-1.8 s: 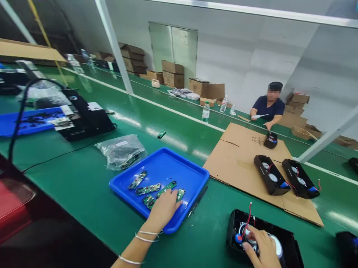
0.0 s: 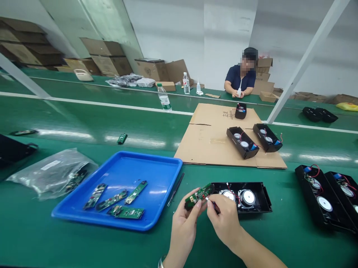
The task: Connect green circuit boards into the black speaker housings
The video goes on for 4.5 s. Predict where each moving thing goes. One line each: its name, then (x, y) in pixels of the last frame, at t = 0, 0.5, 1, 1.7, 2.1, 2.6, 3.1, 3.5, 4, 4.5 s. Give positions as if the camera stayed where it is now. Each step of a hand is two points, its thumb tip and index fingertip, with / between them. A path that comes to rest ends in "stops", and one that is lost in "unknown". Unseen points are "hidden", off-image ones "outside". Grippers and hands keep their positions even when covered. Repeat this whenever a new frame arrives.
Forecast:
black speaker housing: (241, 198) (241, 198) (241, 198) (241, 198) (241, 198) (234, 199) (219, 203) stops
green circuit board: (199, 197) (201, 202) (204, 199) (204, 199) (204, 199) (194, 202) (163, 197) (150, 216) (189, 200) (209, 200)
left hand: (200, 200)/(197, 192) (202, 208)/(201, 201) unknown
right hand: (210, 201)/(204, 206) (210, 201)/(206, 214) (255, 170)/(255, 165) (262, 164)/(273, 161) (266, 163)/(273, 159) (247, 217)/(241, 183) (207, 210)/(206, 199) (219, 189)/(213, 190) (224, 201)/(220, 206) (215, 207)/(212, 210)

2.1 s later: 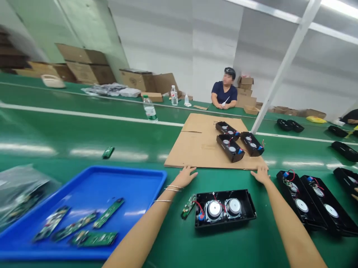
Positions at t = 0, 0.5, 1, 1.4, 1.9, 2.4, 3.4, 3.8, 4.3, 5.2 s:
black speaker housing: (225, 208) (221, 210) (205, 215) stops
green circuit board: (189, 206) (178, 214) (145, 208) (130, 226) (171, 207) (192, 207) (179, 212) (176, 214) (174, 212) (173, 210)
left hand: (197, 175)/(196, 170) (182, 223)/(183, 219) (153, 222)/(145, 219) (149, 246)/(145, 237) (184, 223)/(181, 216) (192, 221)/(190, 214) (193, 217)/(196, 213) stops
right hand: (252, 171)/(258, 166) (235, 227)/(228, 193) (193, 223)/(192, 213) (206, 199)/(199, 202) (211, 213)/(206, 218) (201, 220)/(198, 224) (198, 217)/(200, 222) (196, 217)/(199, 223) (197, 217)/(194, 215) (197, 216)/(196, 223)

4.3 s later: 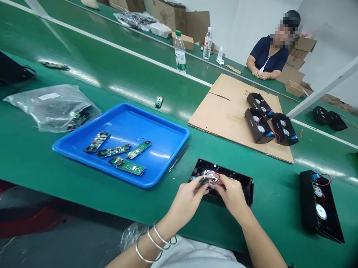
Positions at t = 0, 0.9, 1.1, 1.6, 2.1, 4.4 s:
green circuit board: (206, 181) (206, 179) (206, 180) (197, 180) (208, 181) hidden
green circuit board: (159, 102) (159, 102) (159, 102) (159, 102) (159, 102) (182, 107)
left hand: (210, 183)/(215, 178) (211, 184)/(214, 179) (211, 184)/(214, 180) (205, 184)/(206, 180) (211, 186)/(211, 185) (183, 110)/(180, 109)
right hand: (213, 183)/(210, 180) (214, 184)/(212, 188) (215, 182)/(212, 188) (215, 173)/(213, 176) (224, 189)/(220, 191) unknown

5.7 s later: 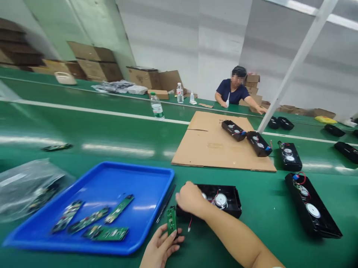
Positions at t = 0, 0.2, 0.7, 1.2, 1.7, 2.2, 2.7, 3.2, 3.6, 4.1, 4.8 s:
green circuit board: (172, 221) (154, 228) (148, 226) (150, 230) (159, 219) (161, 218) (170, 221) (185, 214) (192, 196) stops
left hand: (181, 230)/(173, 226) (162, 233)/(159, 233) (147, 230)/(153, 226) (148, 242)/(142, 227) (157, 219)/(161, 204) (166, 218)/(166, 202) (170, 219)/(169, 204) (181, 210)/(182, 203) (190, 195)/(189, 188) (191, 199)/(194, 189) (195, 201)/(197, 195)
right hand: (176, 197)/(181, 198) (183, 189)/(175, 183) (166, 217)/(170, 220) (170, 202)/(169, 205) (173, 213)/(171, 220) (172, 213)/(170, 219) (187, 203)/(179, 206) (210, 197)/(206, 196) (205, 196)/(201, 198) (203, 201)/(203, 206) (202, 200)/(198, 196)

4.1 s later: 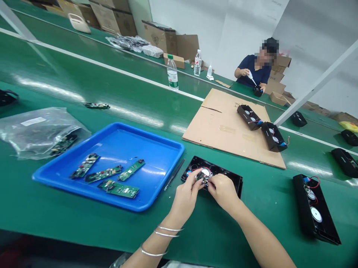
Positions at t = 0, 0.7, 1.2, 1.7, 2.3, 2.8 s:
green circuit board: (202, 177) (203, 179) (195, 177) (195, 179) (204, 177) (205, 179)
left hand: (201, 180)/(204, 170) (204, 183)/(206, 176) (200, 179)/(198, 175) (202, 181)/(199, 180) (208, 181)/(206, 178) (209, 180)/(208, 179)
right hand: (209, 183)/(208, 187) (209, 182)/(206, 177) (228, 177)/(219, 175) (226, 180)/(225, 183) (211, 183)/(209, 186) (209, 183)/(208, 186)

